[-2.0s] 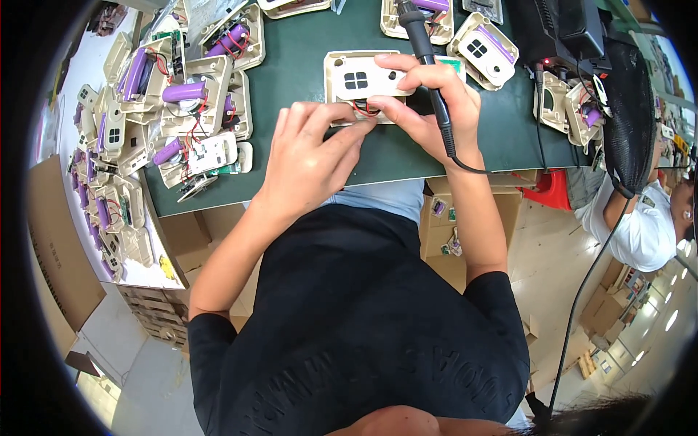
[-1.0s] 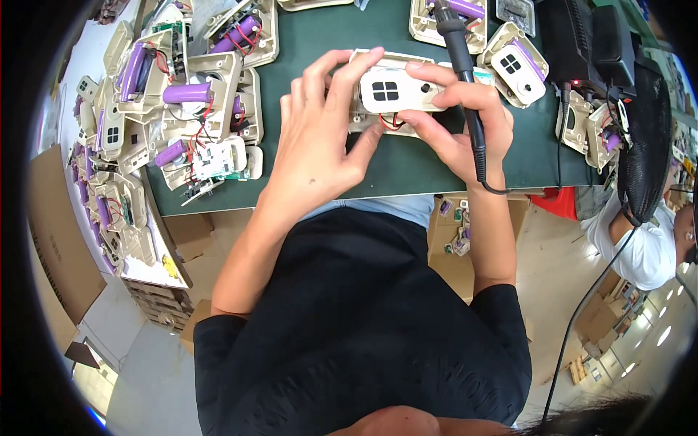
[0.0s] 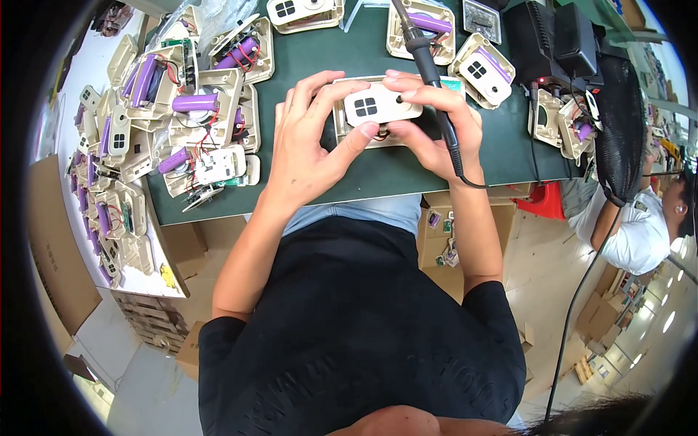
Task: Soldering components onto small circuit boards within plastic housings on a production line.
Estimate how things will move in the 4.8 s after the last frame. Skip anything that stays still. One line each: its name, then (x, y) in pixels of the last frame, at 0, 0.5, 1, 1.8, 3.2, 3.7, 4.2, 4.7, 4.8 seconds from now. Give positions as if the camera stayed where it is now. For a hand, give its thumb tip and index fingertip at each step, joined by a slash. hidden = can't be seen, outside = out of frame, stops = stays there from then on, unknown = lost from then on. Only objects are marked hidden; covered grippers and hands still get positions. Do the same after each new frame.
black soldering iron: (428, 70) (529, 158) (467, 173) (458, 176) (438, 173) (528, 178) (531, 132) (520, 140) (513, 136)
beige housing with white button panel: (376, 110) (368, 111) (367, 108) (367, 110) (368, 109) (366, 112) (364, 118) outside outside
left hand: (372, 131)/(361, 87) (366, 128)/(348, 88) (363, 126)/(345, 86) (365, 127)/(345, 87) (365, 127)/(345, 86) (357, 141)/(344, 90) (354, 162)/(340, 89) outside outside
right hand: (389, 123)/(408, 92) (572, 198)/(552, 171) (499, 171)/(497, 169) (481, 183)/(487, 180) (462, 176)/(469, 169) (563, 182)/(550, 181) (552, 166)/(543, 141) (545, 162)/(535, 153) (542, 156)/(531, 149)

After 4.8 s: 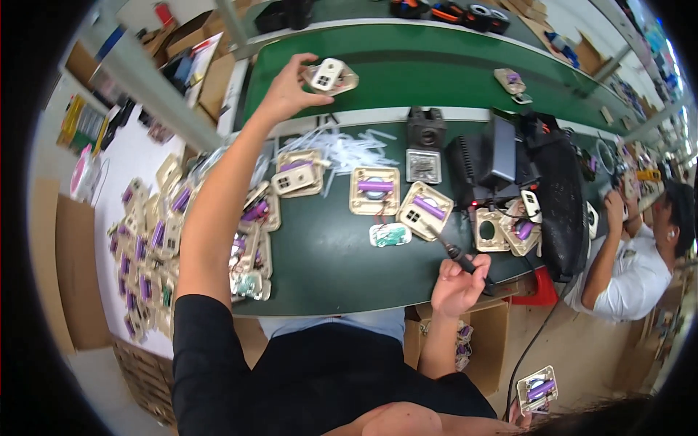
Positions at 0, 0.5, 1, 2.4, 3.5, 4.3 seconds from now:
black soldering iron: (459, 257) (442, 266) (455, 236) (458, 239) (458, 259) (419, 294)
beige housing with wired circuit board panel: (537, 390) (537, 390) (537, 390) (348, 278) (335, 265) (338, 262)
left hand: (330, 100)/(314, 57) (292, 102)/(308, 53) (307, 322)/(322, 265) (329, 298)/(352, 284) (329, 263)/(323, 258) (330, 253)/(324, 251)
right hand: (485, 268)/(477, 264) (465, 277)/(458, 271) (469, 241)/(466, 235) (480, 252)/(474, 245) (477, 265)/(472, 258) (433, 302)/(441, 290)

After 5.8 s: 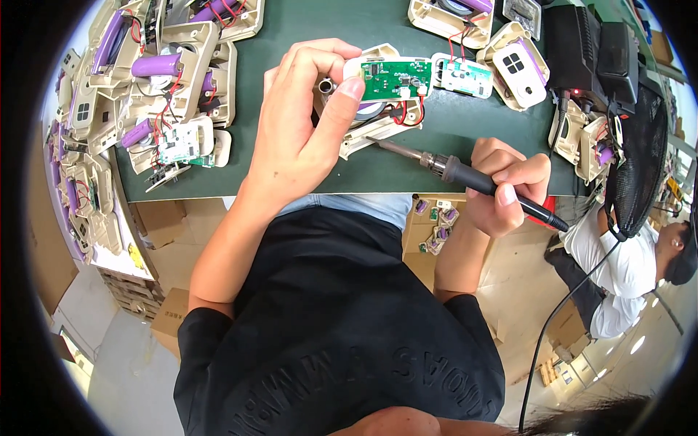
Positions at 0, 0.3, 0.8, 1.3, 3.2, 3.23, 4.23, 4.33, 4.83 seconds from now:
black soldering iron: (469, 178) (463, 176) (463, 175) (493, 184) (515, 154) (517, 155) (529, 135) stops
beige housing with button panel and ribbon cable: outside outside outside outside outside outside outside (330, 22) (355, 89)
right hand: (504, 188)/(509, 178) (495, 187)/(502, 175) (494, 182)/(501, 175) (533, 192)/(532, 181) (545, 169)/(533, 158) (545, 169)/(534, 159) (556, 154)/(549, 148) stops

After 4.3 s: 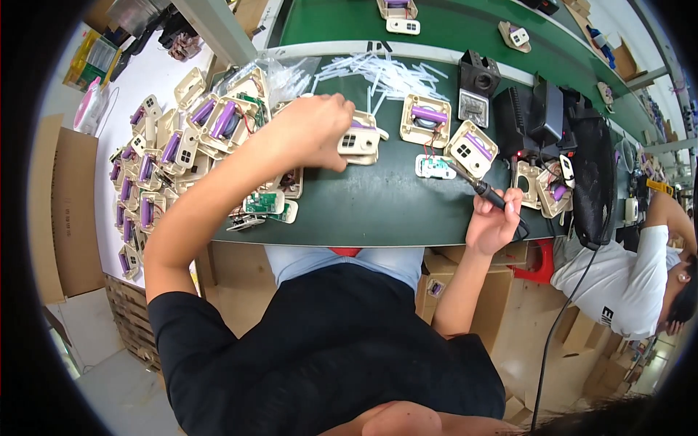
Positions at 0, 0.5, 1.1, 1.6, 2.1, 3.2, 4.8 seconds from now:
black soldering iron: (491, 196) (491, 195) (490, 196) (493, 195) (494, 198) (498, 199) (495, 179)
beige housing with button panel and ribbon cable: (356, 138) (372, 181) stops
translucent plastic strip: hidden hidden hidden hidden (375, 88) (362, 236) (355, 228)
left hand: (338, 157)/(340, 115) (359, 204)/(369, 171) (367, 194)/(372, 161) (375, 198)/(372, 152) (371, 102)/(361, 97) (345, 241)/(350, 233) (369, 201)/(362, 159)
right hand: (512, 202)/(508, 200) (512, 201)/(507, 197) (514, 201)/(508, 198) (516, 202)/(511, 198) (515, 203)/(511, 199) (522, 206)/(515, 201) (512, 204)/(497, 189)

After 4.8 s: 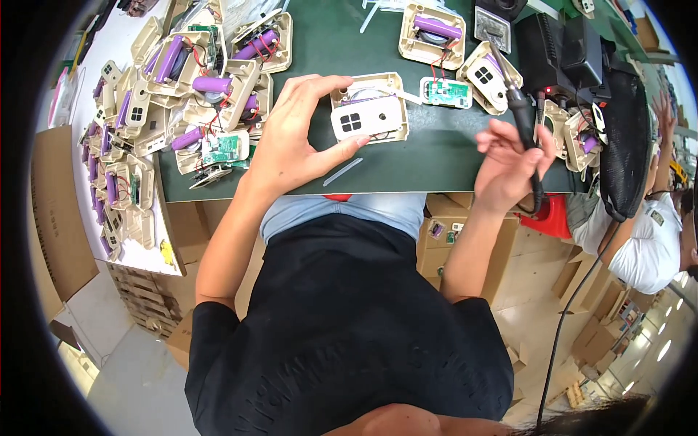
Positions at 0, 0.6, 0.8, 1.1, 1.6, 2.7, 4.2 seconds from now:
black soldering iron: (523, 118) (418, 89) (415, 92) (420, 91) stops
translucent plastic strip: (342, 172) (342, 172) (342, 172) (344, 171) (351, 160) (339, 158) (347, 163)
left hand: (360, 137)/(350, 82) (359, 135)/(348, 77) (353, 132)/(337, 71) (334, 184)/(329, 173) (333, 181)/(337, 169) (321, 169)/(321, 159) (331, 177)/(334, 165)
right hand: (543, 153)/(525, 131) (382, 137)/(396, 110) (383, 136)/(396, 111) (384, 133)/(401, 111) stops

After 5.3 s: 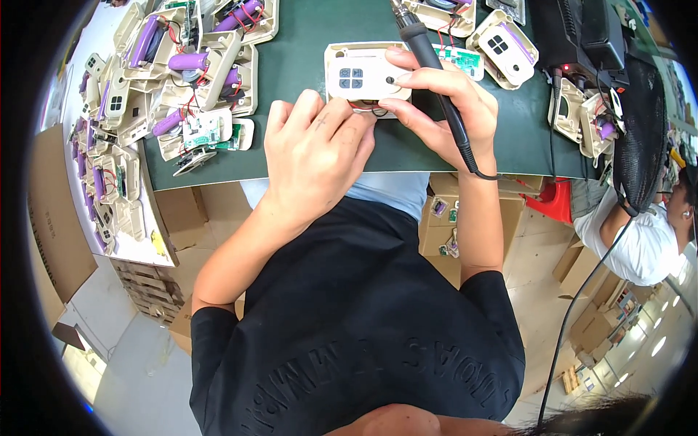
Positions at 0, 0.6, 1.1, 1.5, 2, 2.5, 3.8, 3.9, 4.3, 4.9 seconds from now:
black soldering iron: (425, 54) (426, 52) (427, 49) (431, 48) (430, 47) (545, 162) (474, 161) (474, 161) (472, 165) (452, 158)
left hand: (359, 127)/(365, 118) (356, 130)/(368, 114) (353, 136)/(373, 114) (355, 143)/(373, 119) (360, 86)/(343, 41) (369, 98)/(350, 57) (369, 94)/(348, 56) unknown
right hand: (388, 101)/(403, 74) (387, 100)/(405, 73) (390, 98)/(408, 71) (391, 96)/(412, 70) (393, 95)/(411, 68) (589, 237)/(562, 169) (507, 171)/(505, 168) (508, 171)/(505, 168) (506, 170)/(503, 168) (488, 164)/(483, 160)

